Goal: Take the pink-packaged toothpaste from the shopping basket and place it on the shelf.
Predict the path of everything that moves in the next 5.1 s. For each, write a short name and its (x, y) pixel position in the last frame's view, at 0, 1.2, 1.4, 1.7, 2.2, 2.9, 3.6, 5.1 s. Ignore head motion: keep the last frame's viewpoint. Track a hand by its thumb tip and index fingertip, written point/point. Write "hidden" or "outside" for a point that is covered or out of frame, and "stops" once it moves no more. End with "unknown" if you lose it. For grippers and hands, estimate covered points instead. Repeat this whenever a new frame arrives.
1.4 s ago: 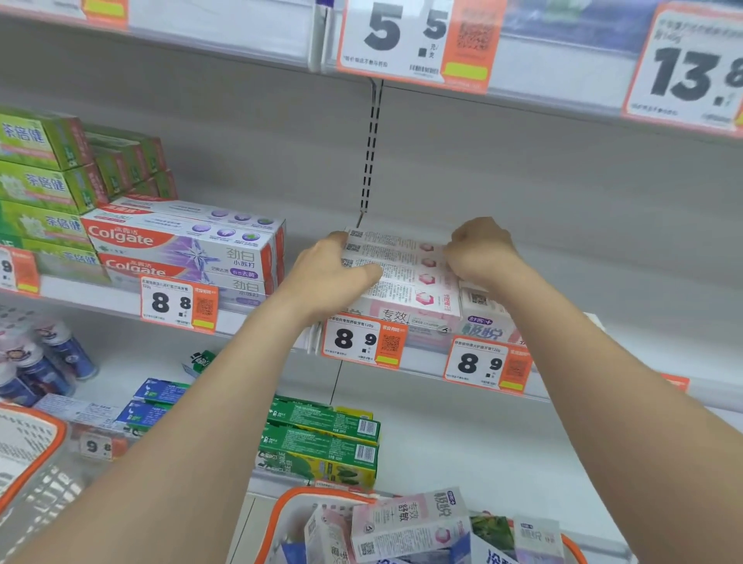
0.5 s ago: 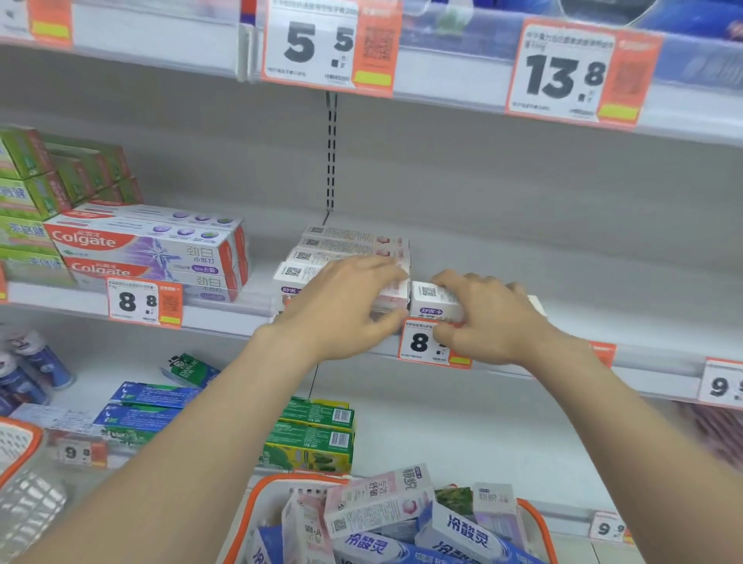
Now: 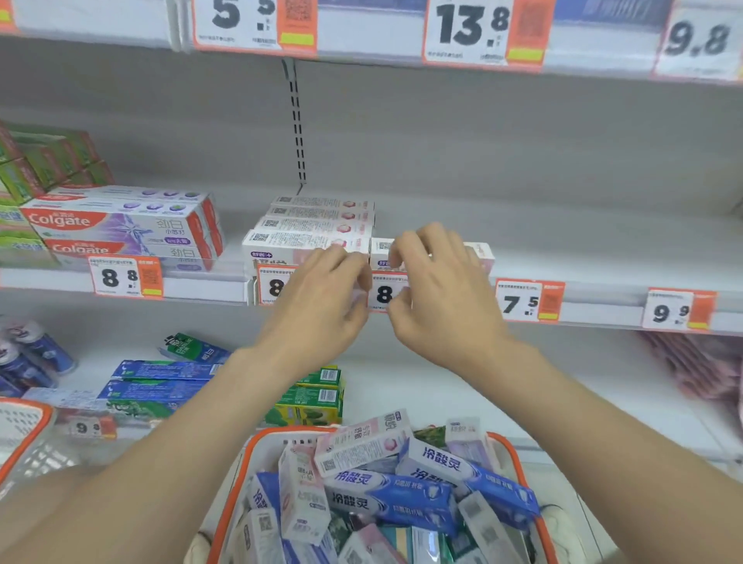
pink and white toothpaste box: (363, 443) (379, 438) (380, 443) (377, 450) (405, 387) (355, 322) (370, 322) (322, 323)
pink and white toothpaste box: (469, 444) (470, 439) (462, 417) (450, 424) (459, 388) (435, 268) (410, 284) (405, 293)
left hand: (358, 298)/(363, 288) (350, 447)/(366, 418) (361, 450)/(363, 427) (365, 451)/(366, 424) (390, 387)/(394, 367) (342, 307)/(353, 307) (352, 294)/(371, 298) (386, 343)/(375, 294)
right hand: (407, 297)/(402, 270) (475, 429)/(468, 410) (463, 399)/(452, 376) (459, 362)/(446, 356) (476, 307)/(449, 297) (487, 263)/(470, 268) (442, 298)/(443, 265) (414, 271)/(388, 263)

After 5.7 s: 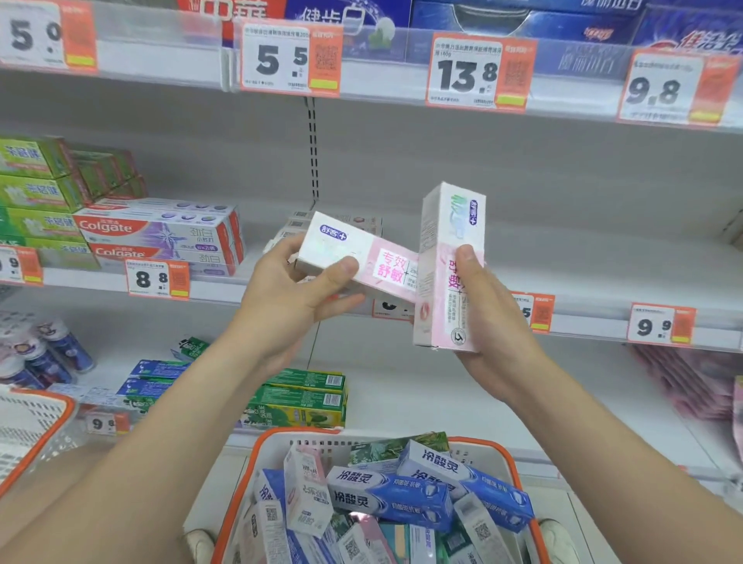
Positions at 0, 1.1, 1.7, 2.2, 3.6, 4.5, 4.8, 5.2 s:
pink and white toothpaste box: (369, 261) (349, 176) (318, 185) (331, 187) stops
pink and white toothpaste box: (450, 267) (344, 208) (321, 209) (328, 205) stops
pink and white toothpaste box: (272, 533) (272, 533) (272, 533) (272, 533) outside (358, 377) (366, 334) (370, 308)
pink and white gum-care toothpaste box: (362, 544) (362, 544) (362, 544) (362, 544) (388, 555) (441, 379) (428, 238) (431, 239)
left hand: (351, 269)/(335, 247) (259, 217)/(274, 216) (286, 269)/(295, 239) (315, 354)/(324, 356) (288, 549)/(282, 527) (340, 320)/(326, 349) (343, 267)/(336, 290) (345, 239)/(345, 259)
right hand: (459, 253)/(438, 247) (338, 223)/(357, 171) (315, 217)/(321, 180) (334, 364)/(328, 366) (353, 545)/(380, 507) (417, 353)/(420, 334) (441, 262)/(442, 202) (436, 252)/(405, 226)

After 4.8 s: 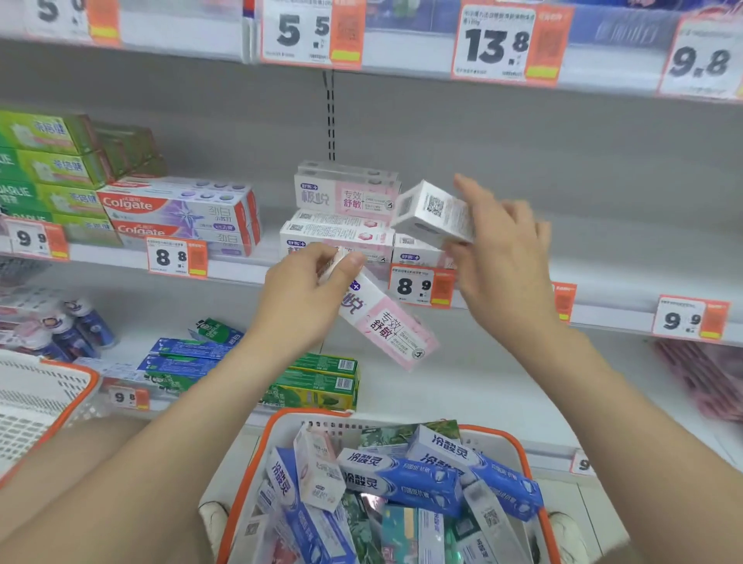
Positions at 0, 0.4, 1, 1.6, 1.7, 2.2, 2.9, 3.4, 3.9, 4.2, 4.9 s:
pink and white toothpaste box: (381, 313) (386, 288) (358, 225) (348, 205) (347, 202) stops
pink and white gum-care toothpaste box: (447, 217) (449, 222) (450, 228) (452, 234) stops
pink and white toothpaste box: (250, 540) (250, 540) (250, 540) (250, 540) (250, 540) (250, 540) (250, 540) outside (290, 526) (330, 446) (397, 412)
left hand: (360, 245)/(352, 269) (362, 217)/(361, 239) (290, 175)/(308, 200) (299, 198)/(314, 197) (298, 198)/(314, 191) (305, 197)/(311, 189) (334, 486)/(306, 485) outside/(273, 506) (316, 493)/(336, 440) (354, 422)/(354, 403) (353, 377)/(348, 395)
right hand: (459, 244)/(463, 181) (454, 236)/(422, 208) (388, 224)/(392, 210) (385, 210)/(396, 183) (388, 210)/(396, 181) (403, 209)/(396, 193) (381, 482)/(387, 489) (367, 501)/(353, 498) (352, 464)/(341, 426) (377, 423)/(364, 402) (404, 378)/(430, 406)

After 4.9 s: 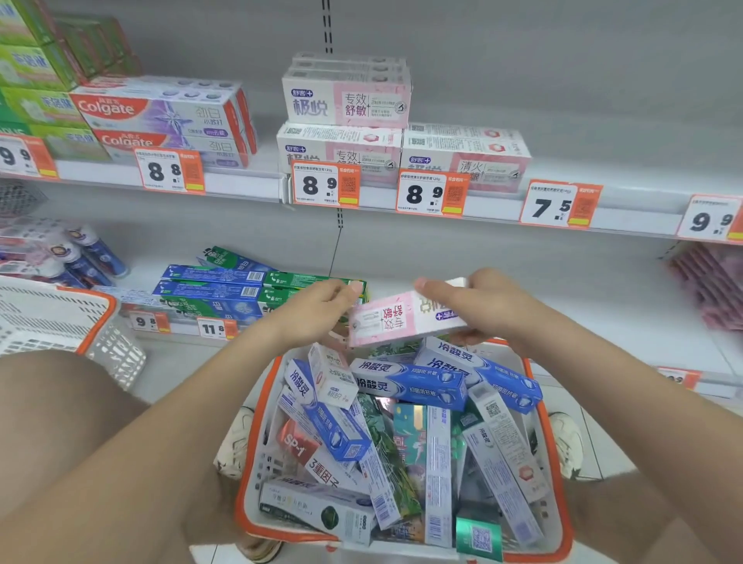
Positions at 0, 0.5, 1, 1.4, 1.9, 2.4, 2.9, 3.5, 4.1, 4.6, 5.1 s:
pink and white toothpaste box: (409, 314) (423, 325) (456, 281) (448, 267) (445, 185) (351, 91) (344, 106) stops
pink and white gum-care toothpaste box: (332, 374) (333, 364) (342, 299) (365, 296) (367, 250) (298, 233) (325, 201) (467, 98) (504, 62) (462, 91) (436, 51)
left hand: (363, 288)/(359, 307) (356, 405)/(350, 354) (310, 239)/(314, 267) (341, 221)/(340, 259) (395, 176)/(396, 173) (324, 161)/(287, 185) (330, 118)/(325, 161) (403, 158)/(397, 138) (393, 137)/(388, 69) (387, 153)/(386, 92) (362, 118)/(319, 57)
right hand: (415, 285)/(441, 314) (431, 309)/(452, 296) (442, 263)/(470, 248) (434, 239)/(468, 205) (434, 134)/(439, 132) (294, 94)/(299, 60) (341, 180)/(337, 121) (514, 114)/(536, 48) (504, 105)/(506, 64) (458, 113)/(446, 117) (451, 105)/(449, 81)

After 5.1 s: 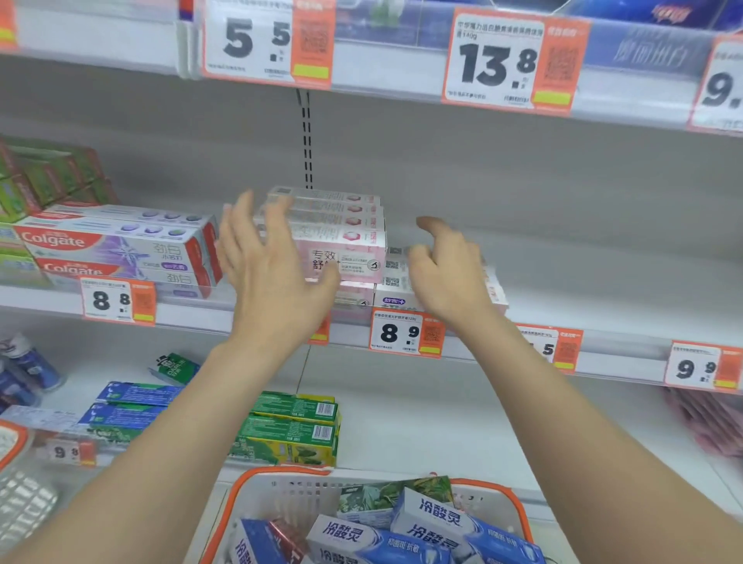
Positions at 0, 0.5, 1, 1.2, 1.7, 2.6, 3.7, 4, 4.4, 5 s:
left hand: (332, 264)/(290, 206) (251, 202)/(271, 223) (257, 212)/(269, 196) (245, 210)/(253, 234) (255, 259)/(259, 261) (251, 268)/(253, 259) (283, 215)/(276, 187) (291, 222)/(288, 197) (291, 221)/(285, 196) (277, 225)/(236, 202)
right hand: (425, 252)/(422, 225) (363, 199)/(355, 214) (365, 207)/(358, 214) (362, 215)/(378, 200) (365, 280)/(361, 252) (365, 282)/(360, 266) (344, 173)/(339, 190) (332, 188)/(323, 187) (336, 200)/(328, 189) (380, 188)/(365, 183)

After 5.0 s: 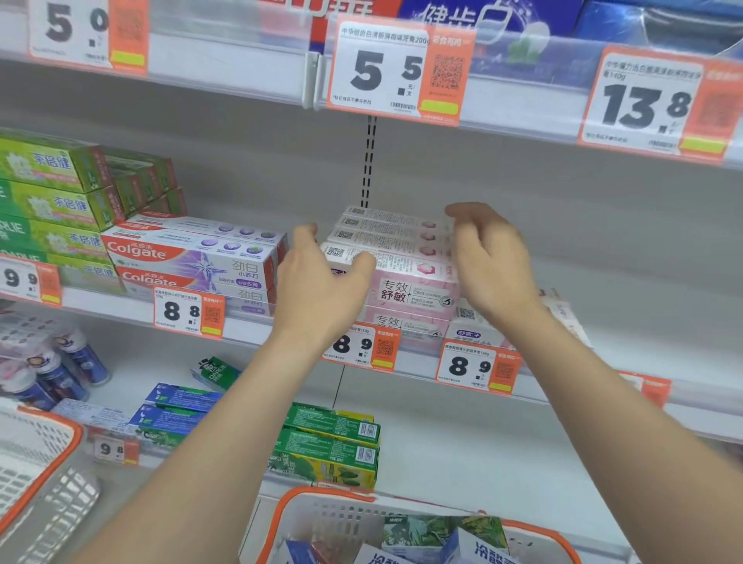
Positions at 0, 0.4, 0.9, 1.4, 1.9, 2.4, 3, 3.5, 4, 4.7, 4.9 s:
pink and white gum-care toothpaste box: hidden outside outside outside outside (513, 453) (509, 287) (500, 290) stops
left hand: (360, 251)/(317, 223) (429, 338)/(443, 313) outside outside outside/(528, 553) (511, 466)/(532, 471) (438, 346)/(449, 289) (439, 338)/(464, 277) stops
right hand: (470, 220)/(449, 212) (486, 379)/(477, 398) outside outside outside (582, 536)/(552, 480) (565, 317)/(563, 282) (552, 340)/(590, 274) (575, 340)/(604, 294) (577, 341)/(605, 297) (575, 345)/(616, 299)

